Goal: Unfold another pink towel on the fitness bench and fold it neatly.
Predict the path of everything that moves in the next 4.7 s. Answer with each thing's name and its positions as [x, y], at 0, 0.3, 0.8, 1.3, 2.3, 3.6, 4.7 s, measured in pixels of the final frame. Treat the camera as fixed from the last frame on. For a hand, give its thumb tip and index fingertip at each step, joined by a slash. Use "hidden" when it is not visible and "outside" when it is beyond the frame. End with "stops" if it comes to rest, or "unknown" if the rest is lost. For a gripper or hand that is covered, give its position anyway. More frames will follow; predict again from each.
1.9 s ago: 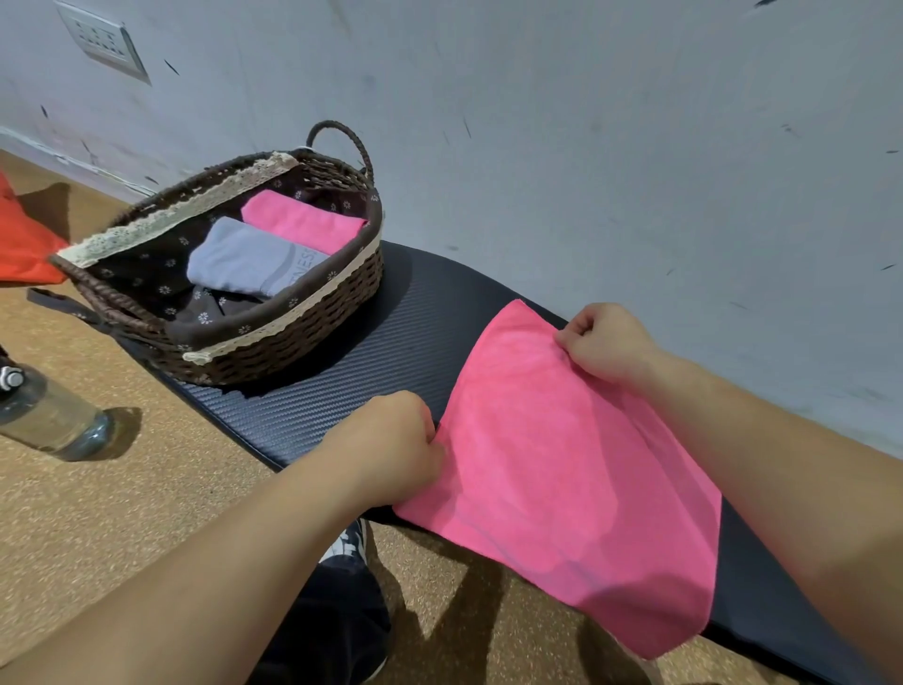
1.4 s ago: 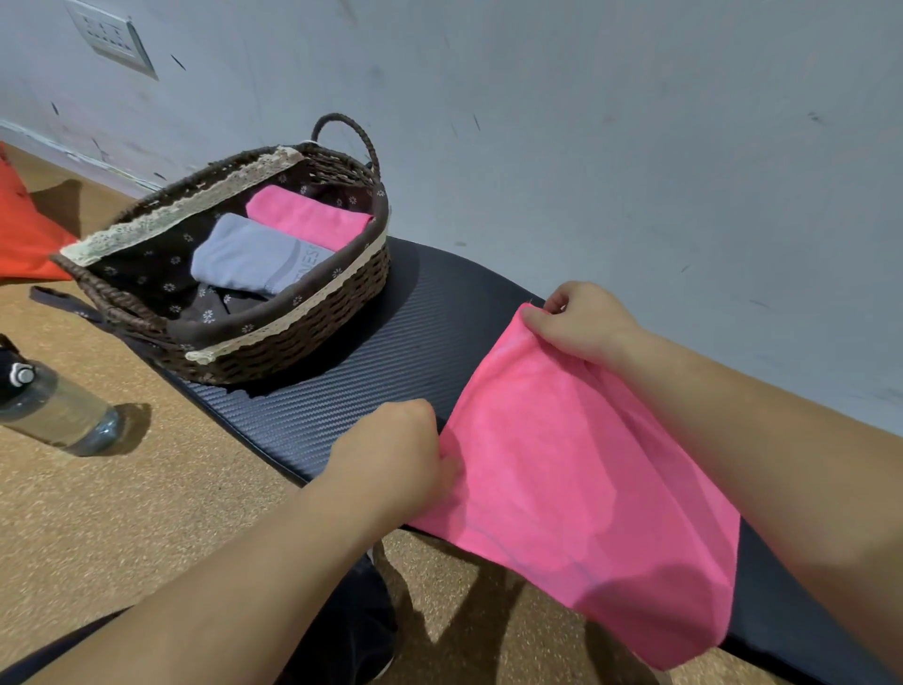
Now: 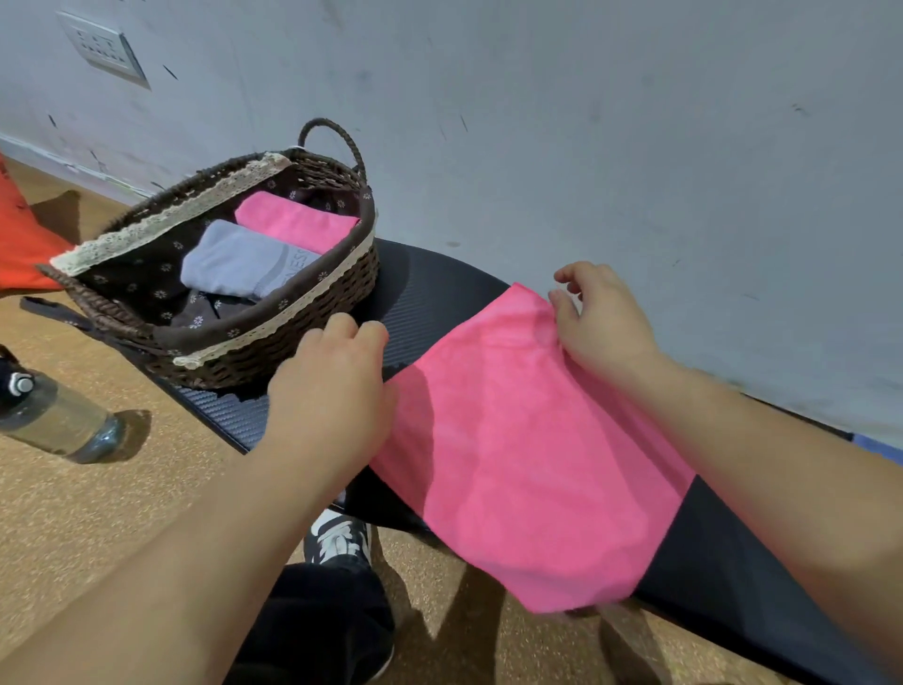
pink towel: [525, 449] [531, 447] [564, 446] [564, 442] [666, 474] [641, 505] [623, 477]
left hand: [394, 379]/[379, 348] [523, 488]/[471, 408] [545, 448]/[520, 377] [551, 484]/[540, 384] [547, 520]/[543, 525] [527, 418]/[525, 422] [539, 378]/[517, 386]
right hand: [556, 294]/[558, 280] [593, 407]/[605, 357] [626, 423]/[705, 395] [607, 420]/[631, 365] [694, 620]/[682, 534] [743, 460]/[753, 468] [663, 522]/[681, 437]

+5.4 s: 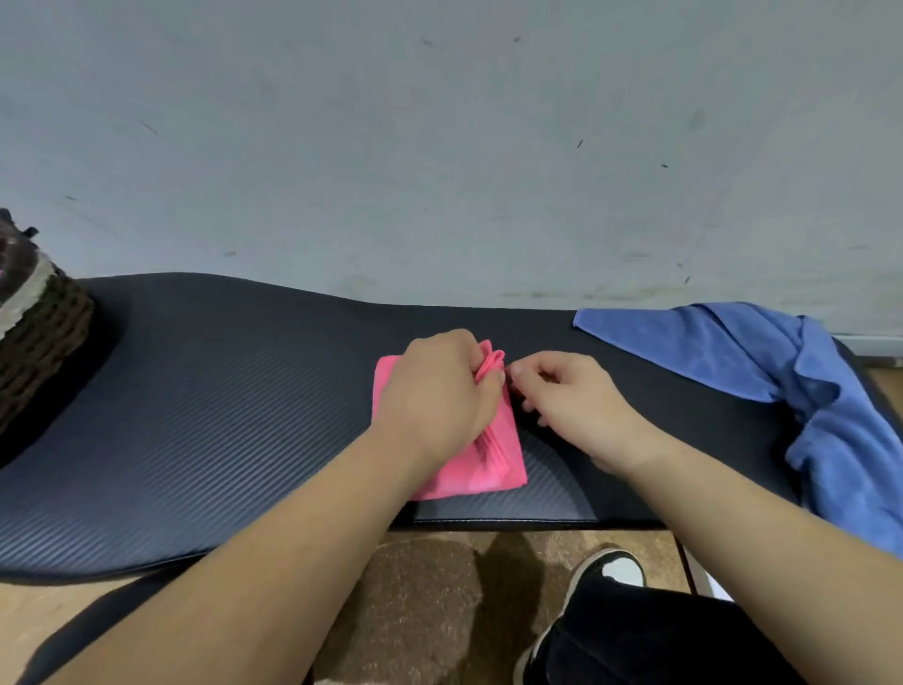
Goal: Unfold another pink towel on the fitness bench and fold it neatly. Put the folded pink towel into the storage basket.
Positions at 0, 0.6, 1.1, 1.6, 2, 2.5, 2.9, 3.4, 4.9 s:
pink towel: [480, 449] [461, 427] [442, 431] [423, 421] [470, 416] [479, 425] [473, 429] [324, 435] outside
left hand: [497, 359]/[471, 384] [483, 468]/[475, 382] [408, 415]/[371, 399] [391, 411]/[391, 377] [465, 415]/[459, 386] [491, 440]/[478, 376] [485, 448]/[438, 429] [336, 459]/[330, 417] outside
right hand: [518, 364]/[507, 385] [473, 406]/[472, 349] [477, 436]/[482, 359] [431, 473]/[456, 377] [502, 376]/[507, 424] [495, 381]/[489, 394] [494, 390]/[493, 380] [395, 415]/[397, 395] outside

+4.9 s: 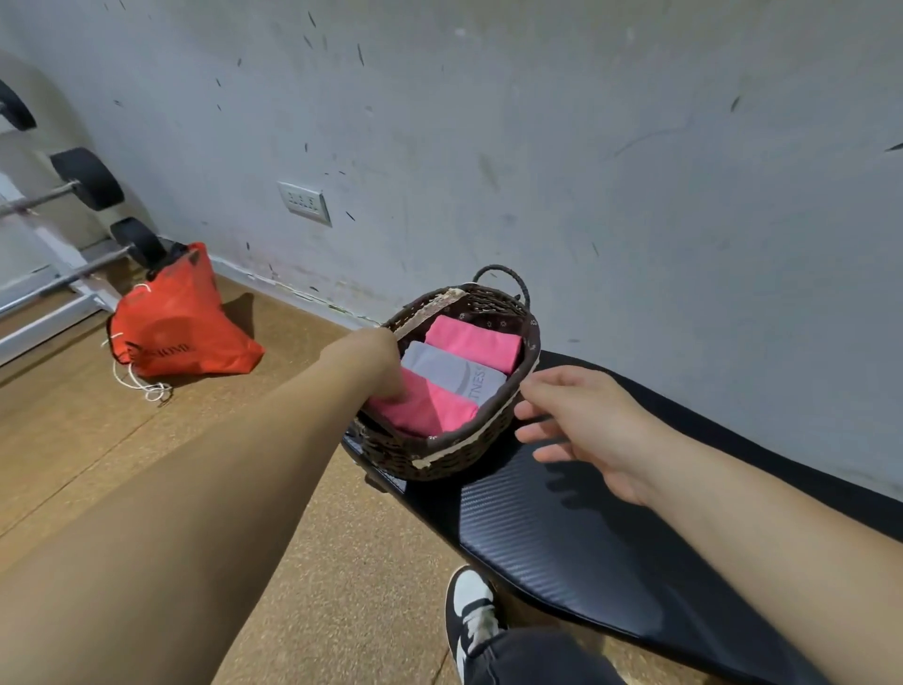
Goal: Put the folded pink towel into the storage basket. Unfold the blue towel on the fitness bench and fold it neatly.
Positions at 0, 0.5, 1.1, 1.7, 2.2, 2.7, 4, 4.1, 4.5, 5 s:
pink towel: [423, 405] [431, 420] [397, 396] stops
left hand: [396, 389]/[383, 377] [459, 401]/[420, 394] [615, 416]/[602, 411] outside outside outside [838, 621]/[836, 616] [825, 609]/[826, 598] outside outside
right hand: [523, 384]/[514, 385] [540, 387]/[530, 390] [712, 433]/[691, 439] outside outside outside outside outside outside outside

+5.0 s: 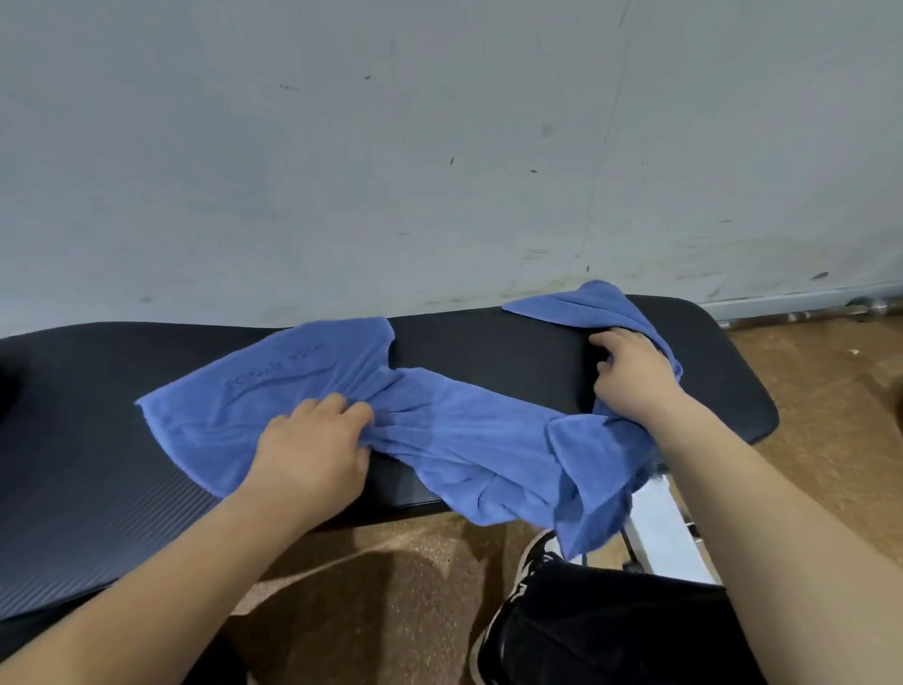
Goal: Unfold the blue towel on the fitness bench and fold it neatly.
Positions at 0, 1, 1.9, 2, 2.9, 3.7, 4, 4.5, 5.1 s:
blue towel: [416, 421] [344, 435] [306, 499] [302, 512] [306, 425] [273, 433] [273, 433] [301, 469] [346, 449]
left hand: [365, 435]/[364, 424] [283, 418]/[301, 419] [165, 460]/[177, 450] [134, 471]/[130, 472] [115, 347]/[113, 327] [82, 454]/[87, 401] [86, 483]/[93, 420] [335, 385]/[342, 366] [462, 338]/[469, 344]
right hand: [605, 372]/[593, 346] [503, 399]/[530, 404] [447, 429]/[452, 435] [458, 420]/[467, 421] [445, 322]/[435, 300] [246, 453]/[268, 381] [225, 472]/[251, 399] [444, 368]/[464, 374] [513, 400]/[530, 404]

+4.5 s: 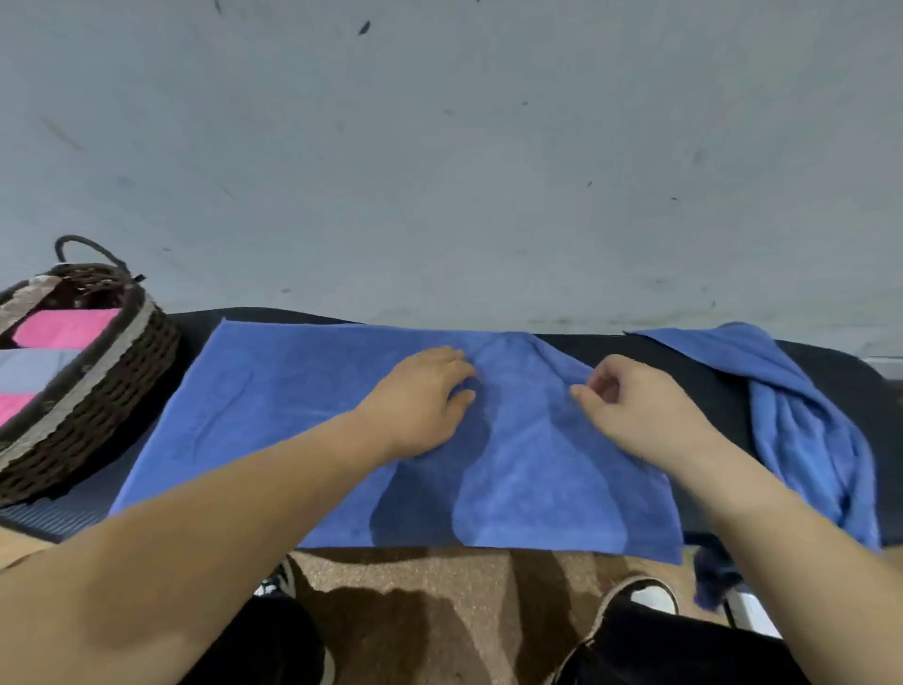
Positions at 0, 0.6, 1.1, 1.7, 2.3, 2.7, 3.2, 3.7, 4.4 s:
blue towel: [423, 466] [466, 456] [444, 400] [449, 386] [561, 466] [454, 446] [385, 405] [365, 447] [459, 452]
left hand: [465, 392]/[469, 375] [590, 364]/[595, 371] [636, 408]/[617, 351] [666, 365]/[626, 353] [692, 322]/[678, 299] [470, 317]/[489, 318] [264, 307]/[264, 325] [273, 394]/[268, 379] [355, 423]/[340, 404]
right hand: [576, 393]/[596, 401] [643, 436]/[662, 443] [671, 442]/[693, 442] [664, 484]/[721, 508] [766, 481]/[846, 501] [538, 479]/[605, 491] [219, 461]/[284, 466] [359, 403]/[385, 373] [476, 437]/[533, 470]

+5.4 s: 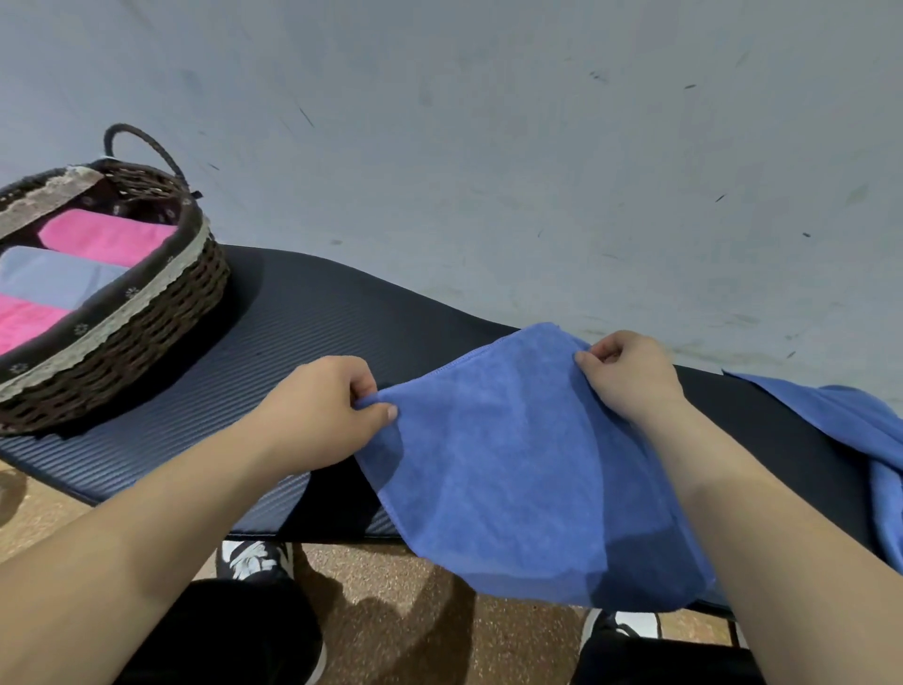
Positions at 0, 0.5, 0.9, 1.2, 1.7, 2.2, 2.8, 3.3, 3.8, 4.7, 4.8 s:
blue towel: [529, 466] [519, 472] [532, 470] [533, 469] [497, 457] [496, 463] [516, 448] [510, 437] [516, 444] [534, 511] [529, 511]
left hand: [390, 407]/[365, 412] [383, 396]/[363, 395] [387, 409]/[374, 392] [378, 402]/[369, 394] [326, 352]/[327, 324] [476, 460]/[438, 379] [471, 483]/[476, 404] [440, 500]/[448, 449] [386, 568]/[386, 520] [389, 503]/[384, 496] [377, 482]/[379, 488]
right hand: [584, 351]/[590, 360] [592, 348]/[599, 354] [543, 319]/[546, 323] [542, 322]/[546, 321] [558, 308]/[560, 290] [527, 402]/[551, 351] [593, 396]/[619, 354] [528, 521]/[537, 434] [553, 619]/[593, 561] [692, 559]/[697, 567] [691, 535]/[686, 538]

